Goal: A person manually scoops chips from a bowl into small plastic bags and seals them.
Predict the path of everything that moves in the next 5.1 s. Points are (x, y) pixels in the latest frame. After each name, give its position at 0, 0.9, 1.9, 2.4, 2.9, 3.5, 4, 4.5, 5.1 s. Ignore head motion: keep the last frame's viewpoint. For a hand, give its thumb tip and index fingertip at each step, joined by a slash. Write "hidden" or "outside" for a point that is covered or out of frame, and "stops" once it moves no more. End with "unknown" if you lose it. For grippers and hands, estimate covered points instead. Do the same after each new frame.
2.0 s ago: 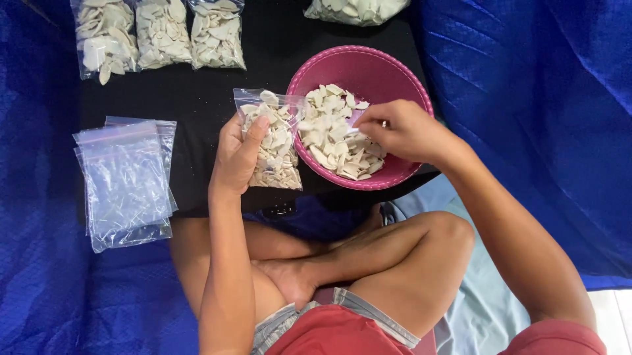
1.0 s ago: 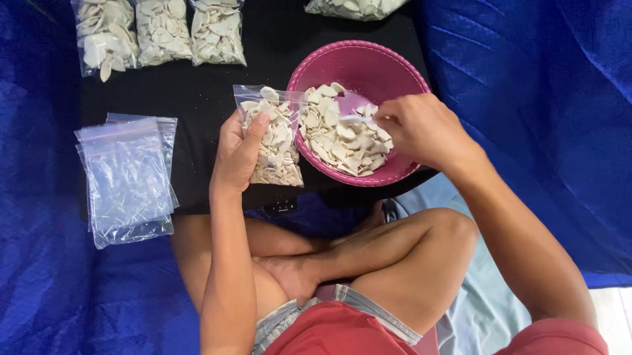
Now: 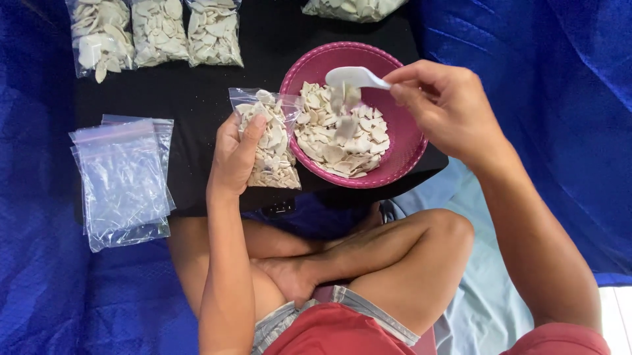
small clear zip bag of chips: (267, 139) (272, 139) (273, 138) (267, 138) (274, 167) (226, 107) (227, 112) (224, 114) (213, 126)
white plastic spoon: (373, 81) (346, 123) (357, 139) (328, 142) stops
left hand: (260, 121)/(268, 114) (267, 118)/(271, 129) (269, 114)/(273, 126) (273, 131)/(269, 110) (278, 137)/(259, 103) (240, 103)/(227, 90) (241, 111)/(224, 92) (206, 102)/(224, 82) (207, 112)/(198, 89)
right hand: (399, 92)/(388, 84) (362, 124)/(352, 125) (367, 139)/(359, 145) (354, 97)/(341, 87) (246, 136)/(244, 134) (261, 158)/(253, 150) (245, 175)/(237, 162) (228, 172)/(220, 159) (224, 186)/(217, 177)

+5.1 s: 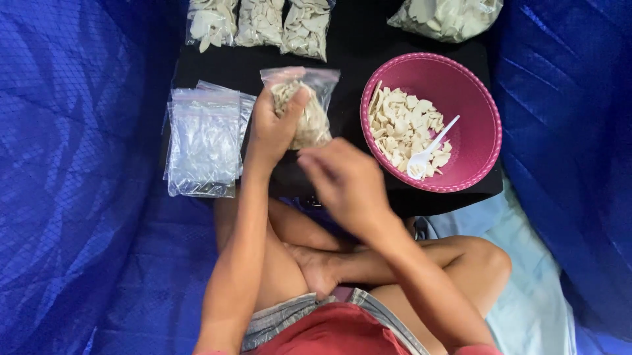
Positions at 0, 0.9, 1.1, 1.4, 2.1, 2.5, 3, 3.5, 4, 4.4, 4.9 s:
small clear zip bag of chips: (304, 110) (346, 150) (348, 148) (355, 149) (341, 164) (336, 164) (342, 162) stops
white plastic spoon: (433, 146) (433, 146) (433, 146) (433, 146) (433, 146) (439, 156) (456, 153) (428, 143) (441, 127) (450, 109) (443, 138)
left hand: (305, 96)/(301, 75) (368, 162)/(356, 119) (369, 155)/(359, 119) (370, 136)/(367, 117) (374, 121)/(346, 135) (378, 137)/(353, 151) (354, 123)/(361, 137) (347, 120)/(360, 122) (344, 122)/(360, 123) (343, 124)/(355, 123) (347, 128)/(359, 123)
right hand: (307, 166)/(304, 156) (374, 133)/(368, 131) (378, 121)/(372, 144) (384, 144)/(390, 145) (413, 141)/(411, 147) (450, 166)/(440, 159) (461, 160)/(468, 157) (416, 153)/(415, 144) (438, 147)/(438, 136) (460, 121)/(456, 121) (449, 150)/(438, 140)

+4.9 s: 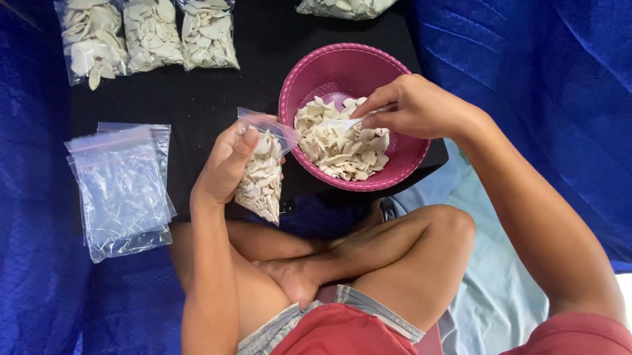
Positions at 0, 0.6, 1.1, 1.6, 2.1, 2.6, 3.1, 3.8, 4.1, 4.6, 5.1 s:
small clear zip bag of chips: (263, 167) (265, 171) (262, 177) (258, 172) (239, 138) (268, 150) (249, 143) (255, 148) (257, 151) (255, 159) (256, 158)
white plastic spoon: (351, 121) (349, 99) (321, 123) (309, 126) (357, 82) stops
pink plastic bowl of chips: (354, 116) (354, 116) (354, 116) (354, 116) (351, 106) (367, 79) stops
left hand: (256, 134)/(273, 122) (268, 143)/(277, 126) (277, 146)/(280, 138) (262, 131)/(273, 127) (216, 107)/(225, 108) (236, 114)/(258, 115) (257, 136)/(236, 115) (219, 102)/(232, 102) (231, 116)/(247, 110) (229, 137)/(245, 134) (238, 129)/(247, 128)
right hand: (372, 125)/(360, 117) (370, 105)/(356, 102) (349, 125)/(333, 116) (347, 127)/(333, 116) (343, 180)/(351, 168) (297, 208)/(298, 132) (247, 176)/(239, 146) (271, 148)/(263, 142) (270, 150)/(260, 143) (270, 152)/(258, 144) (278, 135)/(259, 127)

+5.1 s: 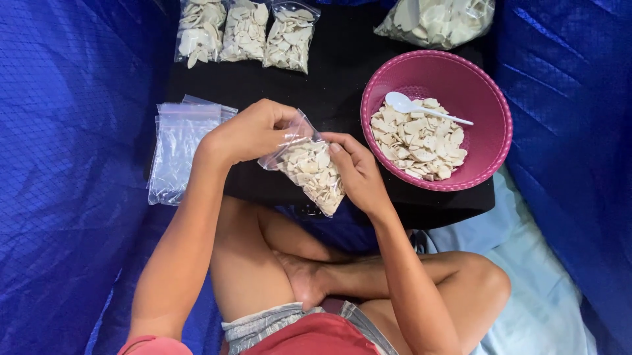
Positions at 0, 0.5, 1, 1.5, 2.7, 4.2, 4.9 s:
small clear zip bag of chips: (308, 166) (312, 142) (285, 151) (289, 145) (281, 158) (289, 132) (303, 138)
left hand: (300, 136)/(308, 138) (286, 135)/(285, 124) (279, 140)/(287, 143) (278, 129)/(288, 128) (268, 148)/(278, 146) (279, 124)/(290, 120) (293, 136)/(300, 129)
right hand: (334, 150)/(319, 140) (341, 139)/(327, 126) (331, 139)/(326, 119) (336, 141)/(333, 120) (351, 144)/(343, 136) (340, 126)/(333, 117) (346, 124)/(344, 115)

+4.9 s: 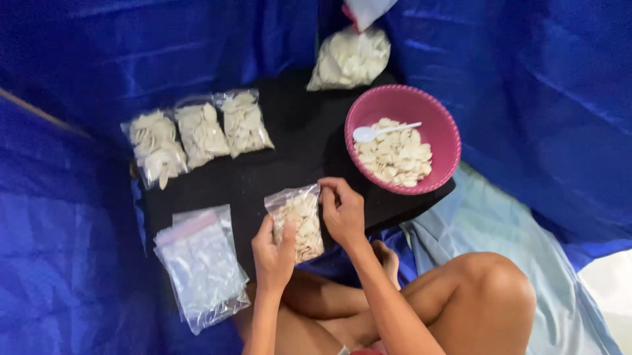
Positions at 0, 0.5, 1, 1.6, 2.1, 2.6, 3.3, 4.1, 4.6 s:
small clear zip bag of chips: (298, 222) (304, 217) (288, 222) (278, 222) (277, 220) (283, 213) (308, 217) (322, 264) (292, 230)
left hand: (291, 225)/(291, 214) (290, 212)/(296, 202) (278, 221)/(277, 202) (266, 223)/(261, 206) (265, 222)/(263, 205) (269, 213)/(267, 196) (295, 213)/(296, 202) (315, 252)/(317, 238) (273, 235)/(244, 213)
right hand: (326, 191)/(320, 184) (345, 179)/(319, 180) (304, 178)/(296, 159) (261, 145)/(257, 130) (323, 197)/(312, 181) (343, 211)/(337, 217) (365, 218)/(359, 199) (336, 227)/(334, 234) (338, 213)/(330, 222)

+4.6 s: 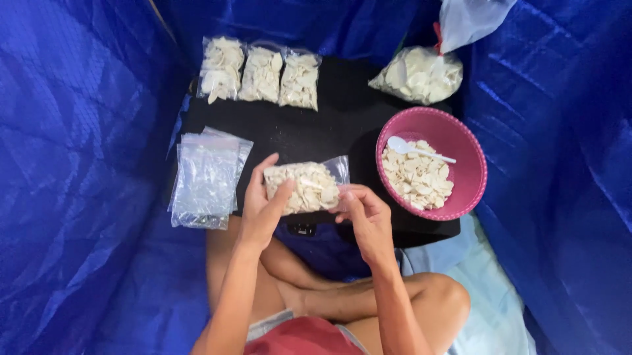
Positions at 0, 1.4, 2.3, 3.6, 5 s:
small clear zip bag of chips: (306, 187) (322, 206) (349, 229) (360, 205) (361, 206)
white plastic spoon: (419, 152) (419, 152) (419, 152) (467, 194) (410, 179)
left hand: (290, 182)/(276, 156) (294, 197)/(295, 182) (353, 229)/(357, 213) (361, 203)/(364, 186) (366, 207)/(365, 176)
right hand: (350, 192)/(339, 197) (360, 196)/(352, 184) (383, 204)/(366, 207) (489, 198)/(489, 199) (439, 188)/(422, 184)

